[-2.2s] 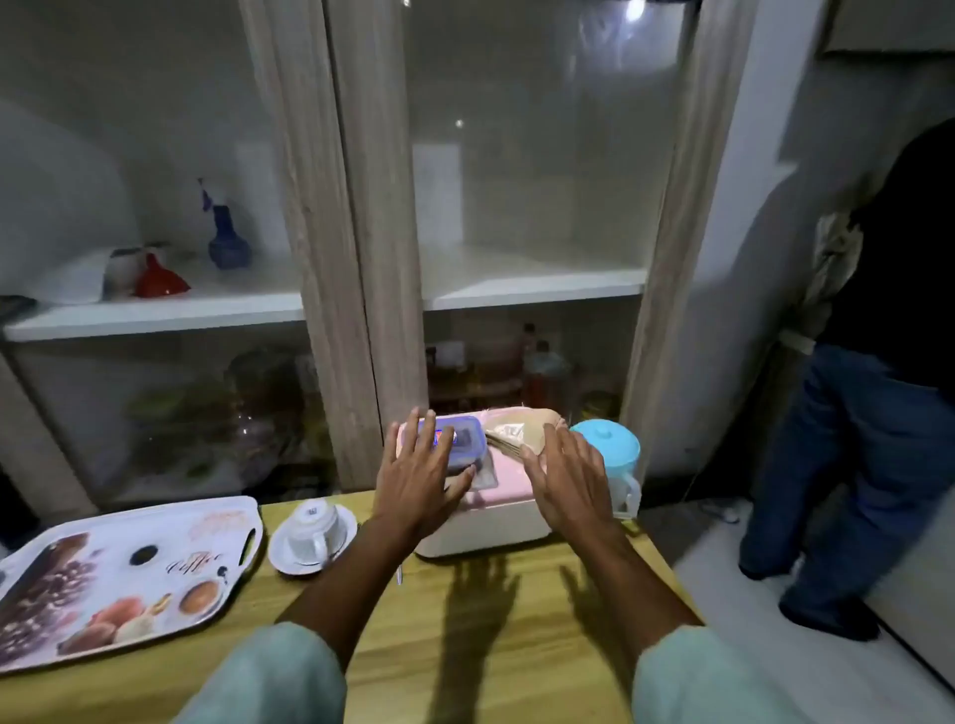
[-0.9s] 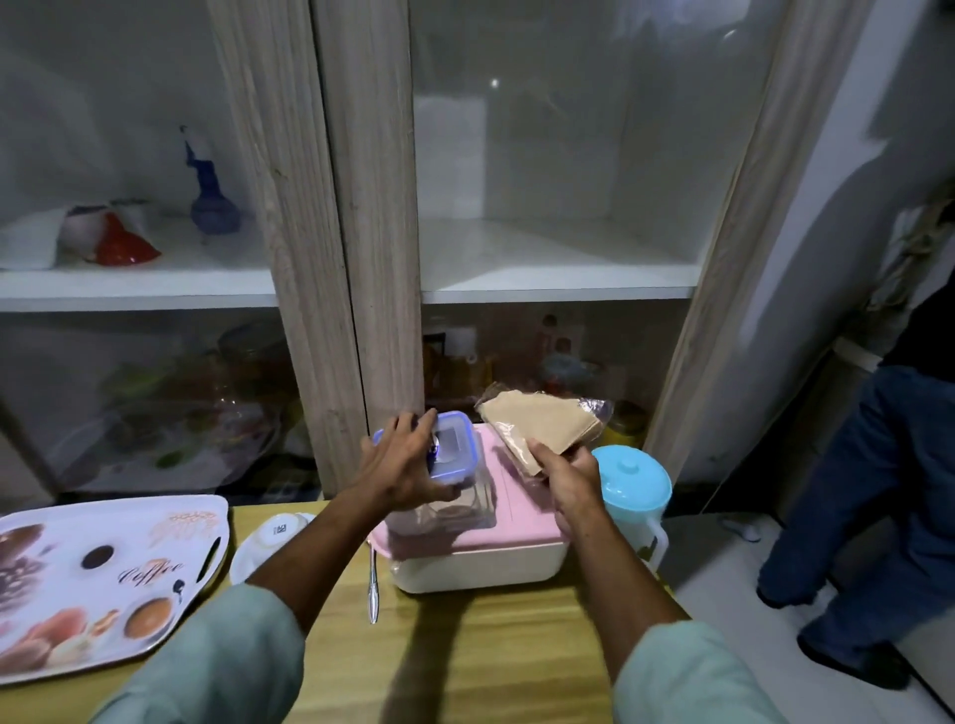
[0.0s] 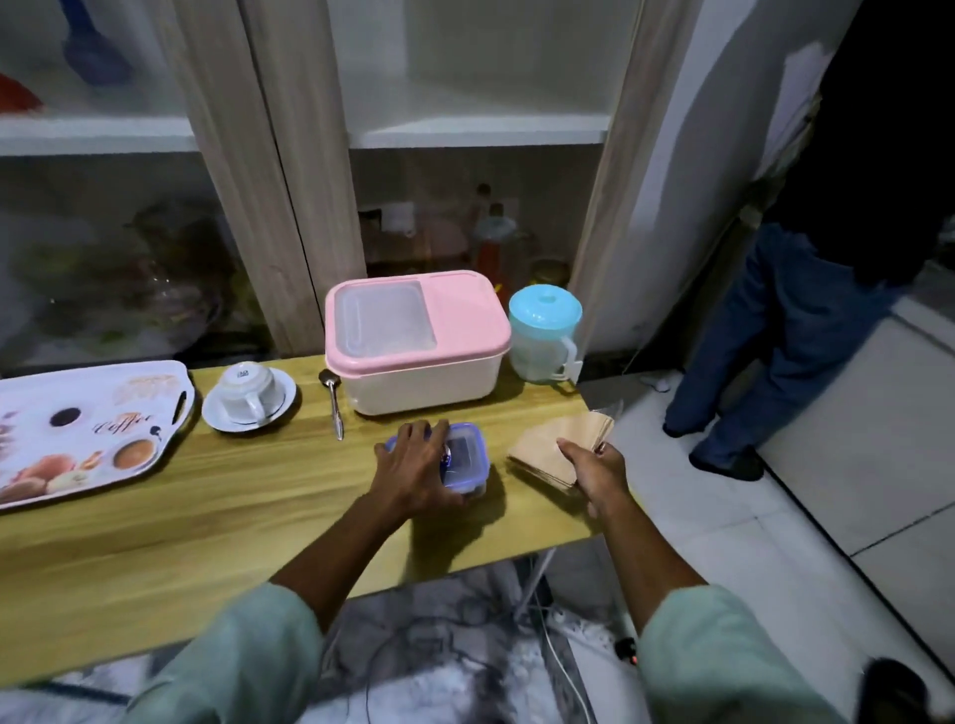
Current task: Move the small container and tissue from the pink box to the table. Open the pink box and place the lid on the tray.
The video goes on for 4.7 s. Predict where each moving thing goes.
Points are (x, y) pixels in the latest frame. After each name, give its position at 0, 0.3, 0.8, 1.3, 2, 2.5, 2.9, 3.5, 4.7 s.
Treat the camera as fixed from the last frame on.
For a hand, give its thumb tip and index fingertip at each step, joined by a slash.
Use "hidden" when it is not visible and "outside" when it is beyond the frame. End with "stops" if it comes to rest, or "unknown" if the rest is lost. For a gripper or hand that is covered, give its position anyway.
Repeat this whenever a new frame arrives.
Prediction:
small container with blue lid: (446, 460) (458, 480) (455, 488) stops
pack of brown paper filters: (558, 446) (560, 462) (554, 472) (547, 473) stops
pink box lid with clear window: (416, 318) (416, 318) (416, 318) (416, 318) (420, 315) (414, 310) (390, 219) (310, 331) (51, 438)
left hand: (475, 492)/(445, 421) (488, 505)/(459, 438) (495, 527)/(453, 440) (493, 528)/(453, 445) (366, 312)/(335, 300) (356, 309)/(335, 314) (303, 244)/(296, 216) (154, 381)/(159, 364) outside
right hand: (560, 442)/(568, 443) (560, 458)/(580, 461) (569, 428)/(614, 422) (543, 509)/(549, 438) (473, 310)/(487, 304) (485, 302)/(494, 300) (481, 245)/(492, 221) (436, 320)/(430, 314) (131, 419)/(122, 415)

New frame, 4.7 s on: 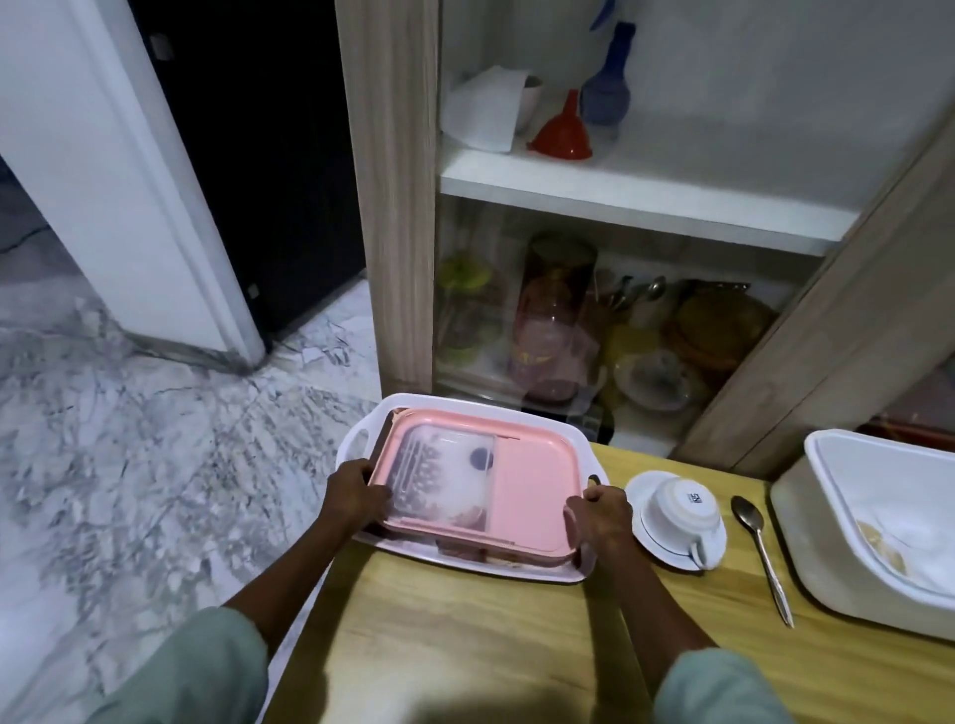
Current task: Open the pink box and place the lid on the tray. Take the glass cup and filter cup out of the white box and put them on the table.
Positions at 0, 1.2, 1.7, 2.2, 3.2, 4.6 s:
glass cup with handle: (870, 531) (870, 531) (879, 547) (920, 502) outside hidden
ribbed glass filter cup: hidden hidden (947, 549) outside outside outside
wooden ring holder: (882, 548) (882, 548) (882, 548) (882, 548) (882, 548) (865, 563)
left hand: (386, 493)/(386, 479) (898, 465)/(853, 415) (940, 572)/(901, 487) outside/(952, 443) outside/(769, 693) (882, 584)/(885, 527)
right hand: (576, 510)/(580, 508) outside outside outside outside/(880, 721) outside

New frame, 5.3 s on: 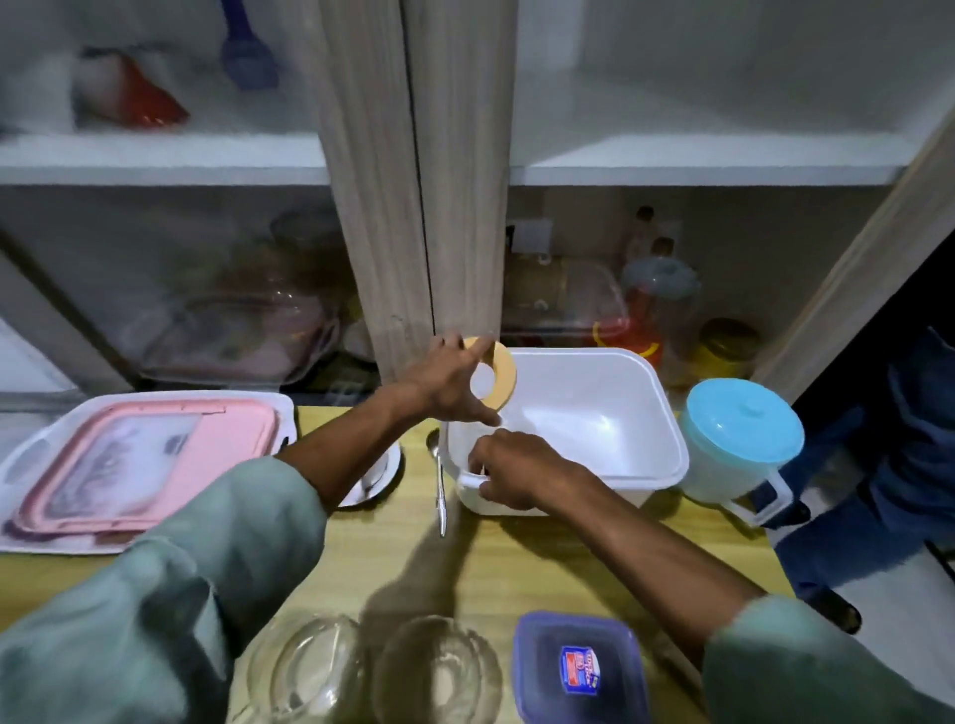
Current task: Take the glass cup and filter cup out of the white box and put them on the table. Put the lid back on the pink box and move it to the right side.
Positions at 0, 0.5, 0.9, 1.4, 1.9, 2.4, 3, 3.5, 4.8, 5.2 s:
pink box lid with clear window: (149, 464) (149, 464) (149, 464) (149, 464) (181, 466) (155, 404) (362, 439) (548, 416) (554, 396) (564, 396)
wooden ring holder: (489, 376) (243, 531) (191, 670) (170, 666) stops
left hand: (501, 420)/(495, 339) (243, 604)/(251, 480) outside/(210, 604) (121, 551)/(104, 491) (66, 478)/(48, 463) outside (165, 503)/(149, 502) (423, 427)/(422, 431) (423, 461)/(400, 442) (247, 609)/(229, 570)
right hand: (483, 475)/(476, 463) (452, 474)/(458, 458) (452, 488)/(461, 464) (268, 451)/(290, 425) (233, 485)/(248, 471) (217, 419)/(215, 420) (457, 450)/(455, 426) (664, 416)/(660, 398) (591, 430)/(589, 396) (383, 652)/(420, 557)

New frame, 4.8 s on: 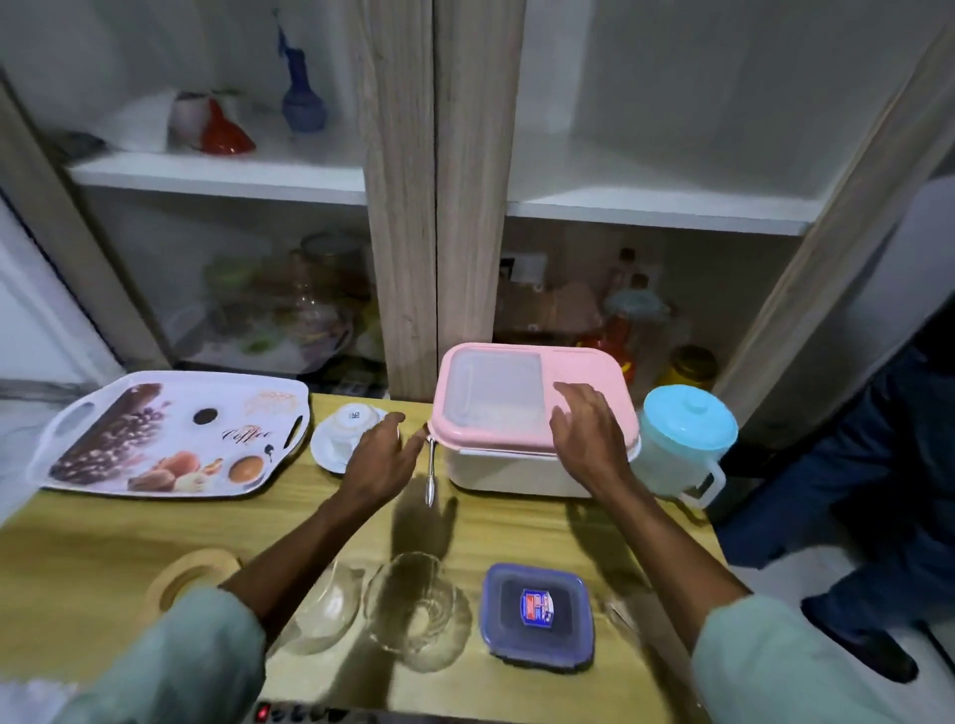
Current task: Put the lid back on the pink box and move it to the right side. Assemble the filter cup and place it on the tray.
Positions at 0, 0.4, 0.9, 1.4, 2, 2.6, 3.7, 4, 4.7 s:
glass cup with handle: (324, 605) (324, 605) (324, 605) (324, 605) (324, 605) (310, 617) (145, 444) (159, 428) (172, 427)
ribbed glass filter cup: (412, 603) (412, 603) (402, 603) (375, 551) (279, 535) (282, 575) (139, 385) (153, 384) (164, 386)
wooden ring holder: (194, 584) (194, 584) (197, 596) (214, 562) (293, 586) (294, 589) (141, 405) (157, 402) (176, 401)
left hand: (420, 429)/(401, 417) (265, 537)/(251, 508) (217, 637)/(188, 552) (227, 609)/(203, 515) (300, 625)/(274, 505) (262, 637)/(264, 600) (96, 417)/(80, 434) (116, 407)/(98, 422) (96, 392)/(120, 372)
right hand: (556, 409)/(557, 384) (376, 571)/(411, 508) (356, 646)/(392, 555) (326, 583)/(382, 498) (221, 573)/(290, 482) (230, 551)/(310, 486) (152, 349)/(161, 391) (170, 349)/(174, 388) (189, 362)/(176, 382)

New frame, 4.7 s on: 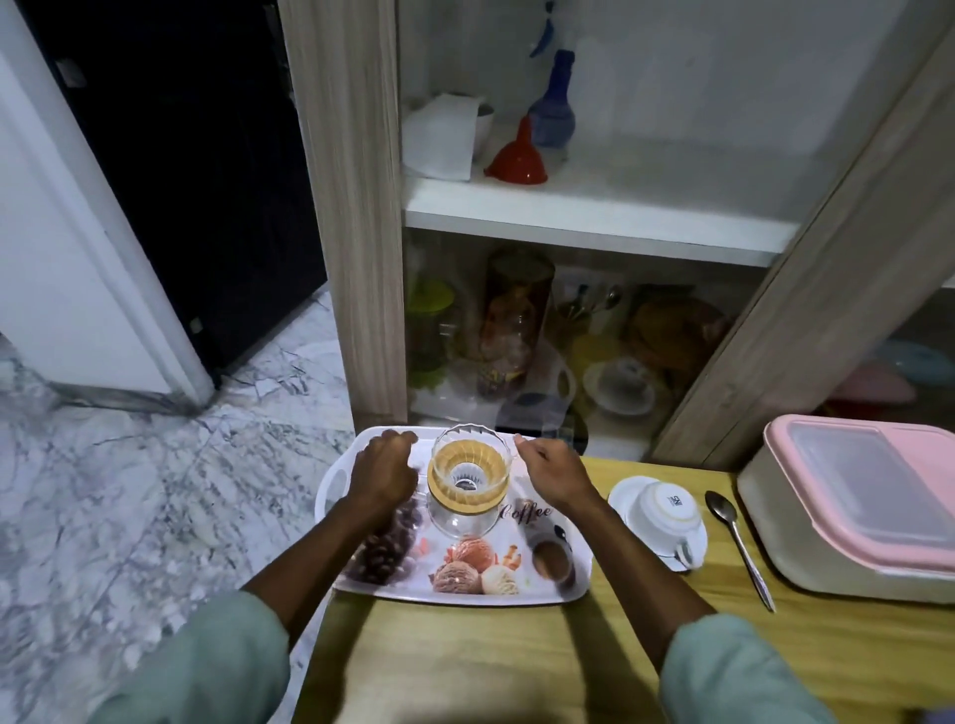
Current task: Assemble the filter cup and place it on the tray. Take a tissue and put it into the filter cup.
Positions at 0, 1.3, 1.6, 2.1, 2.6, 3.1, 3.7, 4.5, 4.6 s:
small container with blue lid: outside outside outside outside (672, 702) (429, 706) outside outside outside
left hand: (402, 466)/(409, 436) outside outside outside outside/(718, 657) outside/(451, 660) outside/(416, 668) outside/(502, 708) outside/(513, 710)
right hand: (519, 436)/(536, 469) outside outside outside outside/(898, 701) outside/(611, 721) outside outside/(571, 720) outside

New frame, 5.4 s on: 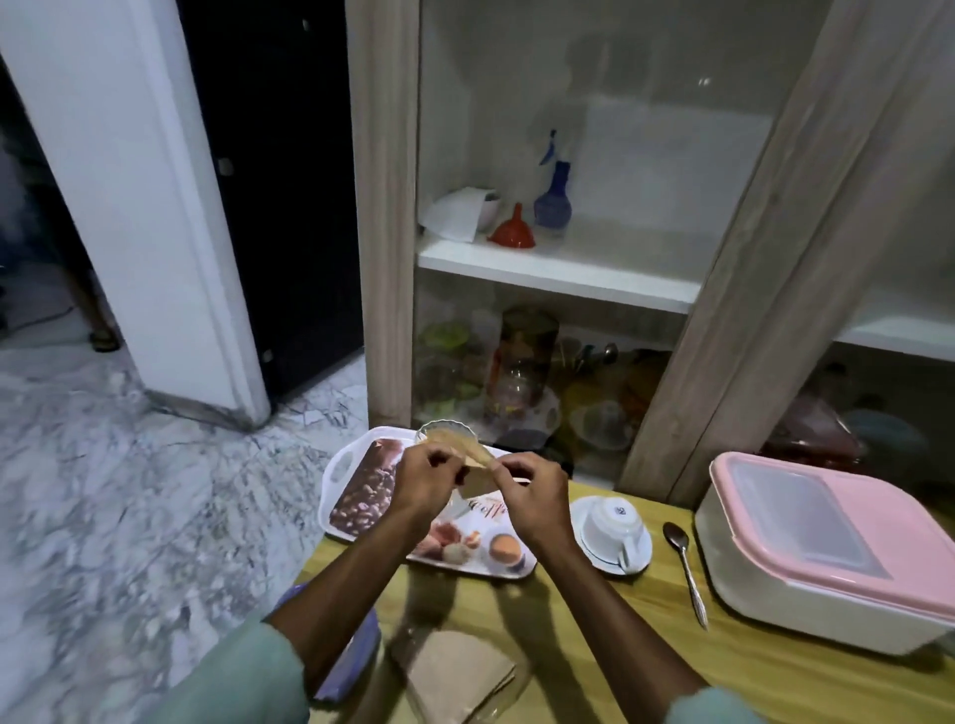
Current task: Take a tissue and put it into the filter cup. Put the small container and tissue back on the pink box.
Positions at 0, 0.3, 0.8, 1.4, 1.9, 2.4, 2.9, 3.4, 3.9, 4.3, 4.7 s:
single brown paper filter: (467, 458) (462, 430) (440, 419) (449, 450) (443, 444) stops
left hand: (456, 459)/(466, 466) (453, 438)/(453, 448) (426, 428)/(415, 424) (428, 459)/(421, 439) (411, 428)/(393, 428) (303, 573)/(281, 569) (284, 621)/(262, 637) (294, 614)/(278, 607) (301, 672)/(298, 699) (310, 670)/(323, 678) (306, 673)/(321, 676)
right hand: (491, 461)/(485, 470) (461, 436)/(475, 419) (467, 434)/(463, 432) (460, 465)/(476, 446) (474, 433)/(476, 436) (366, 610)/(378, 642) (338, 657)/(351, 665) (347, 649)/(375, 668) (305, 620)/(334, 607) (311, 621)/(330, 616) (306, 630)/(335, 619)

